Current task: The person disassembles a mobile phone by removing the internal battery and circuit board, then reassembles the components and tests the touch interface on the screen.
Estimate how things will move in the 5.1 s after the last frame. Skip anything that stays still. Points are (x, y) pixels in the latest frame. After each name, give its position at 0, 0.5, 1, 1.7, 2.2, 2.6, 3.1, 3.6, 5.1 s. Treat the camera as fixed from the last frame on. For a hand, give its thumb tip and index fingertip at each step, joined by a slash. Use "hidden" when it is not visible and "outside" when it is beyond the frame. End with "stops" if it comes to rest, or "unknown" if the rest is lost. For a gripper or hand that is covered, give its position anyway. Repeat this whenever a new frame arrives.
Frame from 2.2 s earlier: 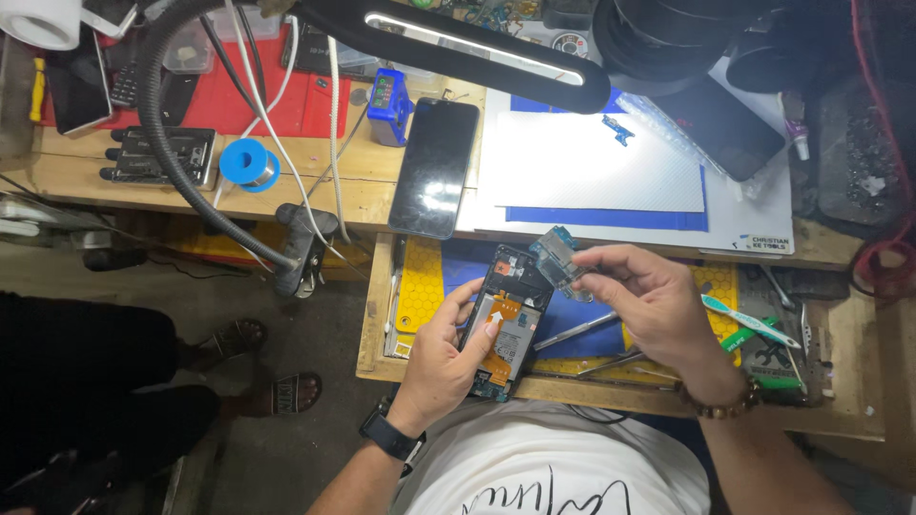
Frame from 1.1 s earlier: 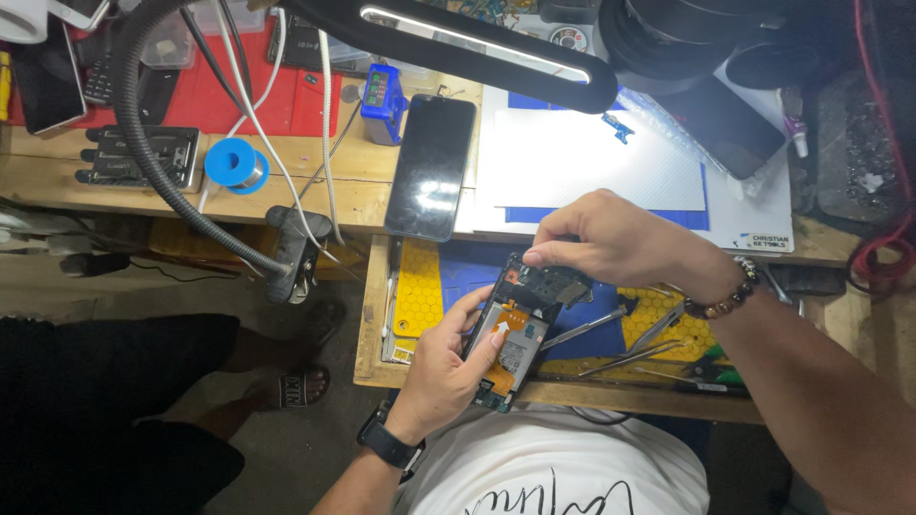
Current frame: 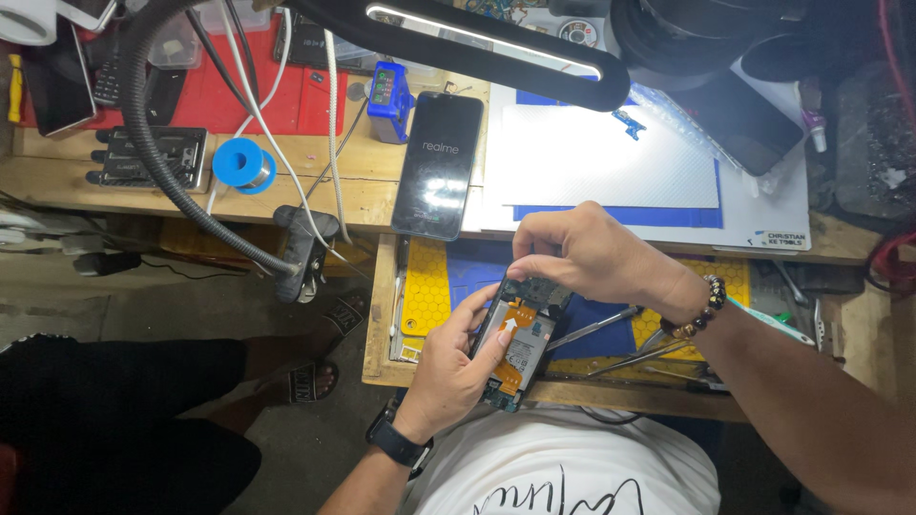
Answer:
black smartphone with open back: (518, 338) (515, 337) (519, 325) (542, 351) (543, 320) (545, 322) (546, 322) (545, 320) (538, 326)
blue-green phone circuit board: (537, 293) (534, 294) (537, 279) (551, 306) (553, 270) (555, 271) (556, 271) (555, 272) (544, 276)
left hand: (508, 334)/(505, 286) (506, 333)/(502, 285) (504, 332)/(499, 285) (542, 339)/(533, 295) (540, 304)/(529, 272) (543, 305)/(532, 271) (543, 305)/(530, 271) (544, 303)/(533, 274) (536, 298)/(527, 283)
right hand: (512, 271)/(522, 266) (512, 271)/(519, 267) (560, 247)/(568, 233) (569, 302)/(567, 265) (571, 289)/(575, 242) (560, 294)/(575, 242) (560, 295)/(573, 244) (557, 294)/(571, 245) (549, 300)/(558, 251)

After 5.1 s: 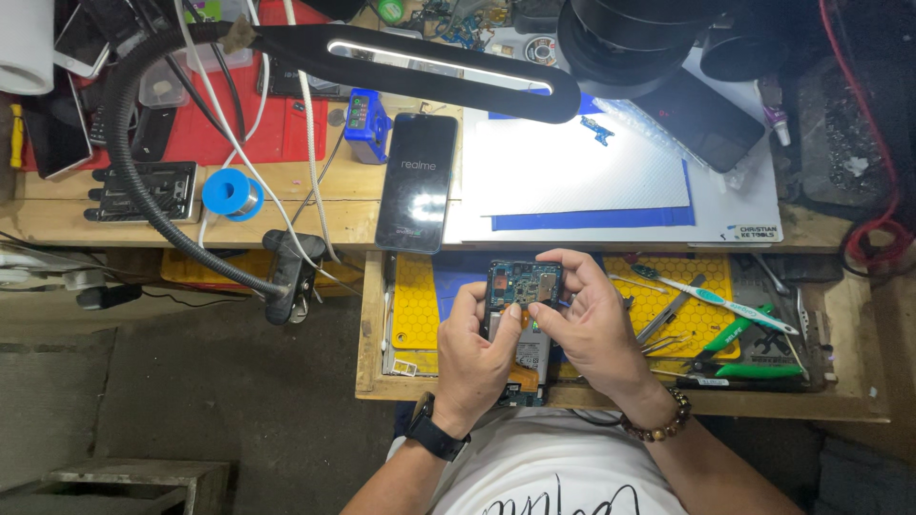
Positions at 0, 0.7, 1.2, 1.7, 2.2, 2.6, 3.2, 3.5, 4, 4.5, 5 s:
black smartphone with open back: (522, 333) (522, 334) (522, 335) (524, 338) (522, 338) (522, 339) (514, 343) (512, 347) (532, 339) (529, 346) (528, 351)
off-white charging cable with yellow tie: (319, 210) (319, 210) (319, 210) (319, 210) (319, 210) (319, 210) (319, 210) (319, 210) (319, 210) (363, 241) (368, 245)
left hand: (518, 306)/(510, 292) (504, 305)/(508, 293) (504, 304)/(506, 294) (506, 311)/(507, 290) (509, 312)/(506, 296) (509, 308)/(507, 298) (498, 313)/(496, 304) (493, 321)/(491, 304) (325, 333)/(325, 312) (363, 283)/(356, 267) (374, 283)/(372, 266)

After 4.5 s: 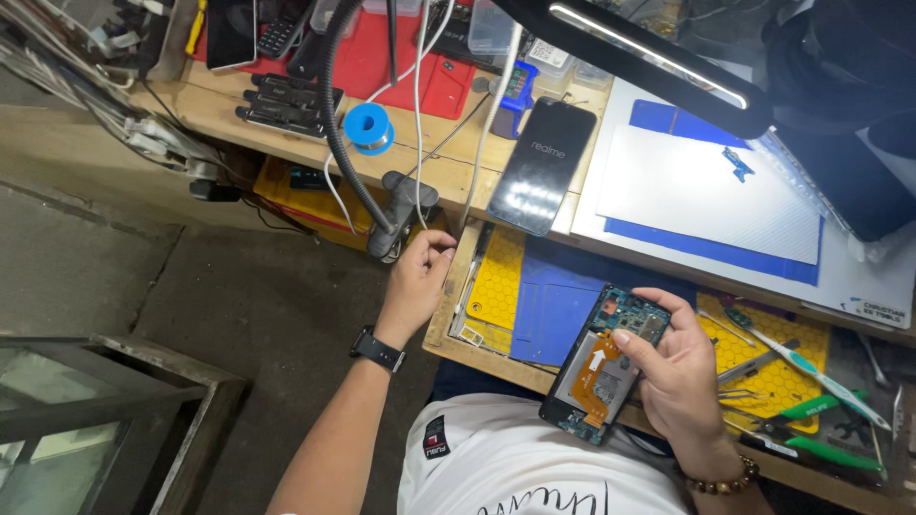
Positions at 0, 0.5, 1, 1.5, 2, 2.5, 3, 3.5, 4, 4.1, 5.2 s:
black smartphone with open back: (604, 365) (601, 370) (599, 369) (607, 359) (621, 356) (641, 344) (656, 310) (656, 304) (656, 305) (657, 305) (638, 315)
blue-green phone circuit board: (631, 316) (625, 321) (624, 320) (638, 313) (657, 316) (688, 304) (709, 266) (710, 262) (712, 265) (715, 265) (691, 278)
off-white charging cable with yellow tie: (465, 215) (461, 221) (449, 239) (352, 289) (449, 222) (446, 247) (431, 280) (436, 273) (438, 272) (438, 273) (453, 241)
left hand: (451, 254)/(447, 237) (455, 258)/(456, 242) (422, 363)/(422, 355) (386, 379)/(379, 361) (431, 428)/(431, 407) (438, 403)/(446, 382) (548, 373)/(555, 360) (571, 375)/(584, 362) (570, 370)/(581, 357) (571, 369)/(578, 355) (572, 381)/(574, 365)
right hand: (623, 331)/(635, 292) (618, 338)/(630, 298) (616, 338)/(628, 297) (630, 332)/(646, 296) (647, 332)/(668, 298) (677, 314)/(698, 286) (694, 283)/(720, 252) (697, 277)/(720, 247) (697, 280)/(723, 250) (699, 281)/(728, 251) (678, 292)/(707, 262)

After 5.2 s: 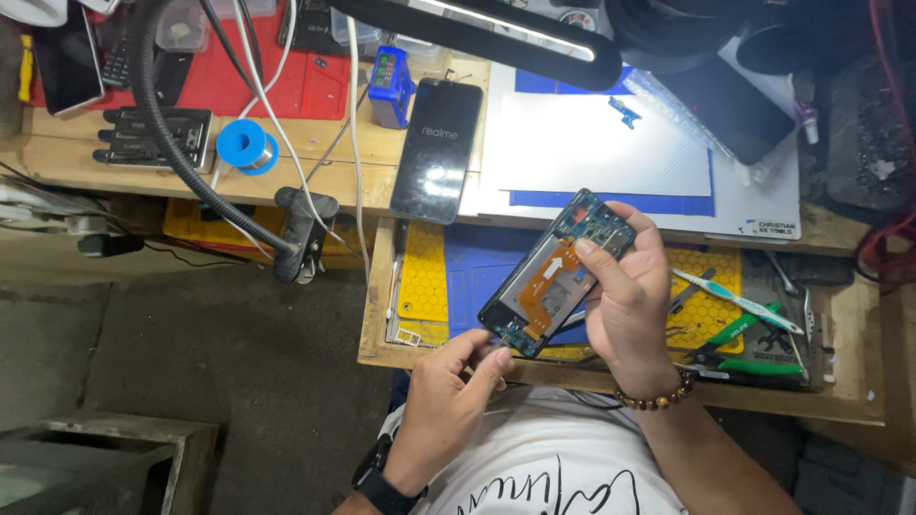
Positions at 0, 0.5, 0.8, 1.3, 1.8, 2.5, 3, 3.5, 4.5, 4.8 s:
black smartphone with open back: (557, 273) (548, 278) (547, 282) (537, 280) (533, 280) (531, 281) (520, 288) (465, 285) (448, 277) (448, 275)
blue-green phone circuit board: (597, 226) (578, 230) (574, 240) (560, 240) (556, 241) (554, 246) (541, 250) hidden hidden hidden
off-white charging cable with yellow tie: (362, 243) (350, 206) (348, 209) (348, 209) (348, 209) (348, 209) (350, 210) (357, 210) (365, 217) (364, 222)
left hand: (507, 355)/(509, 336) (567, 353)/(533, 259) (564, 352)/(550, 266) (537, 337)/(535, 263) (552, 334)/(537, 263) (540, 336)/(527, 265) (530, 338)/(516, 267) (430, 287)/(478, 256) (409, 273)/(455, 261) (409, 273)/(455, 261)
right hand: (587, 243)/(609, 207) (563, 249)/(586, 204) (562, 260)/(584, 216) (554, 262)/(569, 219) (555, 266)/(568, 220) (555, 273)/(560, 224) (573, 269)/(554, 222) (556, 272)/(537, 222) (506, 302)/(501, 255) (505, 303)/(501, 258)

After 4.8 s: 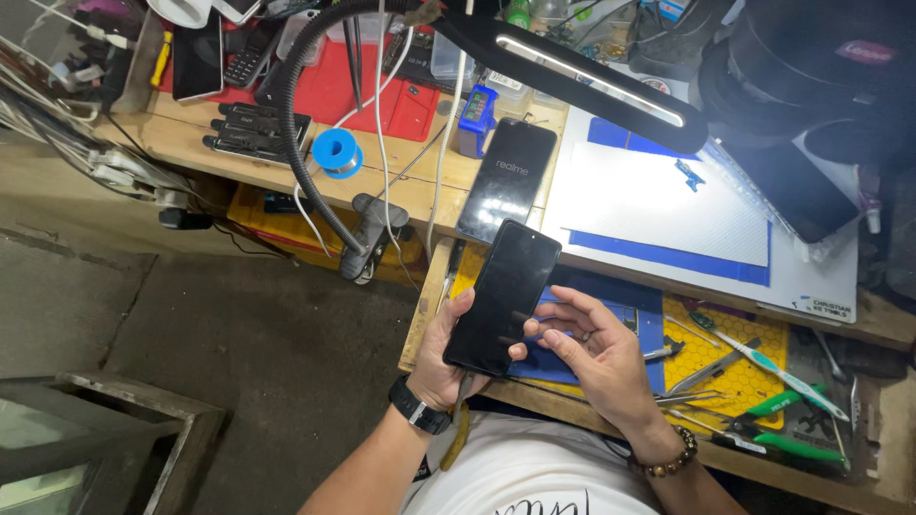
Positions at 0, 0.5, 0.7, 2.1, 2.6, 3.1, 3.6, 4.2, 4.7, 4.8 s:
right hand: (550, 336)/(551, 292) (549, 336)/(549, 293) (549, 334)/(548, 295) (549, 339)/(546, 300) (549, 337)/(545, 299) (550, 337)/(547, 299) (550, 357)/(512, 316) (583, 311)/(546, 252) (578, 315)/(531, 265) (563, 327)/(512, 287)

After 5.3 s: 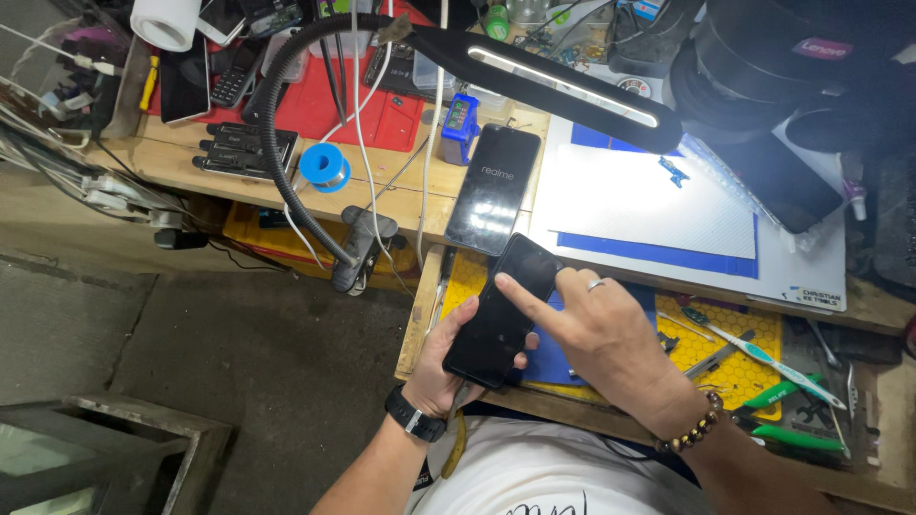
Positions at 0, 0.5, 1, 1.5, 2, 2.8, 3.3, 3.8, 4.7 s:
right hand: (550, 318)/(498, 280) (548, 323)/(493, 293) (528, 342)/(489, 294) (527, 349)/(493, 289) (551, 315)/(509, 268) (540, 335)/(502, 281) (537, 338)/(501, 282) (560, 315)/(518, 264) (579, 320)/(532, 271)

